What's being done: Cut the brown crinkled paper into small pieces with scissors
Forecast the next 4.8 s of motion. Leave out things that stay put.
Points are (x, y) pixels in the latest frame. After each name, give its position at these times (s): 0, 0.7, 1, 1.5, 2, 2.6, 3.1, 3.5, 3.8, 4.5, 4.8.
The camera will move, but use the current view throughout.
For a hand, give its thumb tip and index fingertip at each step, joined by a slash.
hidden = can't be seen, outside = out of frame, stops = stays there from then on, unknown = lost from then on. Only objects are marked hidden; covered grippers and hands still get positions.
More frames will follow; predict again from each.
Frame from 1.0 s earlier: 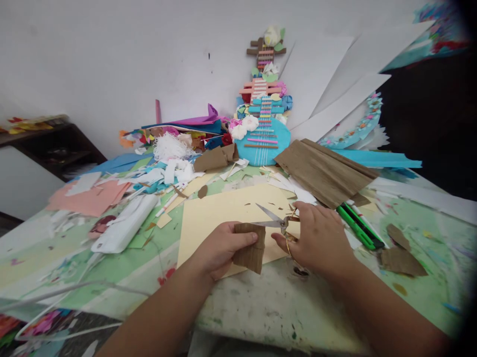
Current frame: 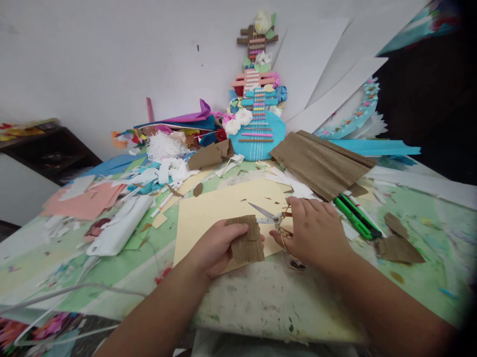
gold-handled scissors: (277, 220) (275, 222) (272, 227) (272, 226) (272, 222) (274, 222) (275, 224) (275, 225) (277, 221) (292, 217) (296, 215)
larger brown crinkled paper piece: (247, 245) (250, 245) (246, 259) (252, 256) (255, 249) (260, 252) (258, 257) (256, 259) (255, 260) (254, 260) (246, 254)
smaller brown crinkled paper piece: hidden hidden (248, 239) (252, 236) (255, 233) (258, 231) (258, 234) (257, 235) (257, 236) (257, 235) (257, 231)
left hand: (251, 228)/(257, 228) (255, 229)/(257, 225) (257, 230)/(256, 235) (263, 237)/(263, 235) (253, 222)/(250, 225) (259, 226)/(260, 227) (259, 229)/(260, 229) (258, 231)/(259, 230) (259, 232)/(257, 232) (260, 233)/(249, 232) (256, 230)/(248, 225)
right hand: (274, 228)/(287, 203) (273, 229)/(285, 204) (271, 236)/(279, 208) (271, 235)/(279, 208) (273, 230)/(283, 206) (281, 229)/(285, 204) (286, 226)/(289, 214) (288, 226)/(291, 219) (284, 225)/(293, 217) (269, 234)/(278, 219) (273, 231)/(282, 214)

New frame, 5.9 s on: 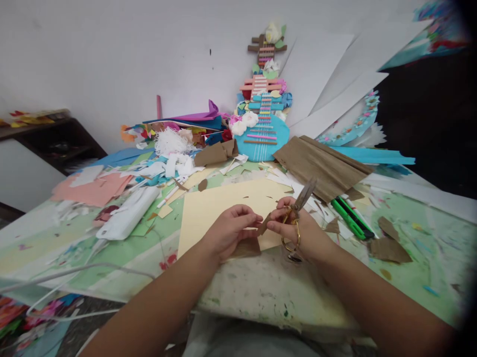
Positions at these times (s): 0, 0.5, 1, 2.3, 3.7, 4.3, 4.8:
gold-handled scissors: (294, 212) (296, 217) (276, 222) (272, 226) (272, 228) stops
smaller brown crinkled paper piece: (264, 225) (258, 214) (238, 210) (250, 223) (248, 224) (248, 227) (247, 229)
left hand: (260, 216)/(257, 218) (261, 218)/(264, 213) (243, 217)/(243, 210) (253, 221)/(254, 222) (251, 225)/(246, 226) (252, 229)/(254, 228) (252, 229)/(251, 228)
right hand: (269, 224)/(280, 210) (268, 227)/(280, 213) (268, 234)/(277, 225) (265, 243)/(276, 231) (266, 243)/(282, 237) (262, 253)/(277, 236) (265, 244)/(279, 236)

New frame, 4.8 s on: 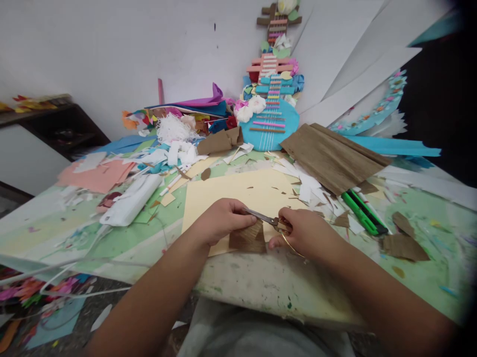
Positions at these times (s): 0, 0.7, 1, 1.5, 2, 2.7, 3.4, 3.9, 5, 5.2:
gold-handled scissors: (275, 223) (284, 213) (281, 215) (279, 212) (274, 213) (274, 212) (271, 213) (273, 215) stops
smaller brown crinkled paper piece: (251, 220) (246, 205) (241, 199) (241, 197) (240, 196) (242, 193) (247, 198) (246, 200) stops
left hand: (257, 220)/(255, 220) (250, 204)/(243, 201) (243, 195)/(230, 196) (247, 195)/(241, 185) (245, 191)/(236, 194) (253, 198)/(247, 191) (261, 204)/(256, 197) (259, 200)/(258, 200) (254, 199)/(253, 204) (257, 202)/(254, 207)
right hand: (270, 236)/(284, 228) (272, 223)/(280, 225) (270, 224)/(279, 221) (265, 224)/(275, 216) (261, 228)/(271, 217) (262, 227)/(274, 213) (261, 227)/(270, 216) (262, 227)/(273, 222) (258, 231)/(277, 229) (257, 232)/(275, 231)

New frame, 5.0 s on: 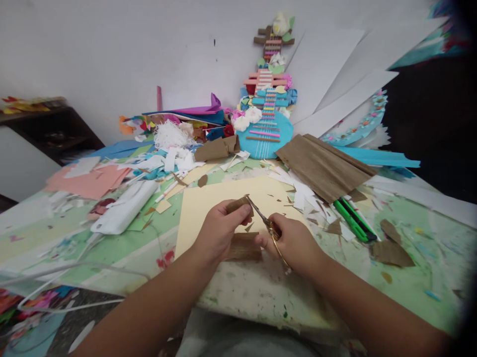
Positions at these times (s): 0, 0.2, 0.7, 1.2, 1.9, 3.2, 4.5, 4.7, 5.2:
gold-handled scissors: (267, 222) (266, 224) (277, 216) (285, 214) (269, 229) (280, 218) (284, 221) (284, 219) (294, 210)
smaller brown crinkled paper piece: (238, 206) (239, 208) (246, 209) (249, 214) (256, 226) (261, 224) (264, 232) (263, 232) (262, 224)
left hand: (251, 207)/(250, 212) (253, 210)/(250, 215) (252, 211)/(253, 211) (254, 213)/(252, 219) (263, 223)/(258, 226) (264, 223)/(264, 231) (263, 242)/(260, 253) (260, 242)/(255, 250) (276, 228)/(268, 235)
right hand: (254, 238)/(272, 236) (253, 239)/(270, 238) (265, 225)/(271, 232) (277, 220)/(285, 220) (271, 236)/(264, 227) (264, 222)/(269, 217) (266, 227)/(276, 220) (266, 230)/(275, 221) (271, 218)/(285, 214)

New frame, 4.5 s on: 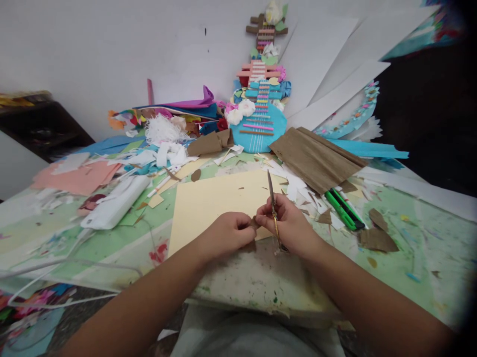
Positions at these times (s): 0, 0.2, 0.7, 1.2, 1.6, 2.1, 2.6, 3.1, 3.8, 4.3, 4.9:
gold-handled scissors: (274, 211) (274, 209) (283, 200) (285, 202) (286, 200) (289, 202) (291, 201) (282, 208) (265, 214) (262, 217) (262, 217)
smaller brown crinkled paper piece: (255, 222) (253, 222) (252, 214) (252, 212) (254, 212) (257, 212) (259, 211) (246, 206) stops
left hand: (254, 232)/(251, 243) (251, 232)/(246, 240) (266, 218)/(258, 225) (273, 218)/(274, 213) (269, 220)/(269, 223) (261, 214)/(261, 219) (257, 208)/(262, 214) (250, 203)/(253, 206) (249, 208)/(252, 213) (249, 212)/(254, 214) (248, 212)/(246, 220)
right hand: (256, 217)/(266, 211) (256, 220)/(265, 211) (261, 208)/(275, 205) (265, 208)/(278, 202) (265, 208)/(279, 203) (267, 209)/(281, 204) (269, 209)/(284, 206) (259, 213)/(274, 209) (255, 232)/(261, 219) (254, 239)/(262, 226) (252, 237)/(271, 233)

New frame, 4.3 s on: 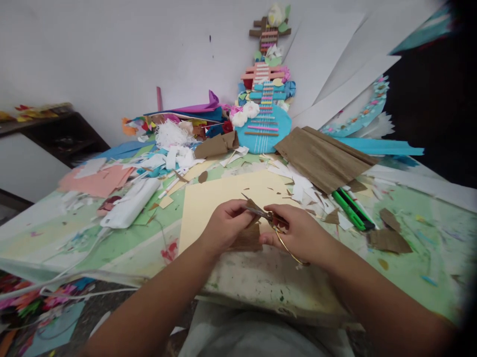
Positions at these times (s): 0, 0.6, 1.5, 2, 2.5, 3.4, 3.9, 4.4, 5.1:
gold-handled scissors: (268, 216) (267, 217) (280, 199) (275, 205) (270, 209) (268, 210) (267, 213) (267, 214) (287, 196)
smaller brown crinkled paper piece: (253, 209) (250, 207) (251, 209) (240, 197) (250, 203) (255, 203) (250, 202) (249, 202) (260, 213)
left hand: (255, 212)/(260, 214) (253, 211)/(252, 219) (250, 203)/(252, 199) (243, 198)/(241, 196) (252, 204)/(249, 197) (255, 208)/(244, 197) (251, 207)/(240, 196) (250, 206)/(239, 189) (263, 212)/(258, 206)
right hand: (260, 238)/(268, 225) (257, 236)/(276, 233) (272, 208)/(270, 201) (262, 225)/(282, 209) (258, 237)/(266, 215) (255, 234)/(270, 216) (257, 233)/(277, 228) (258, 228)/(280, 230) (267, 213)/(276, 208)

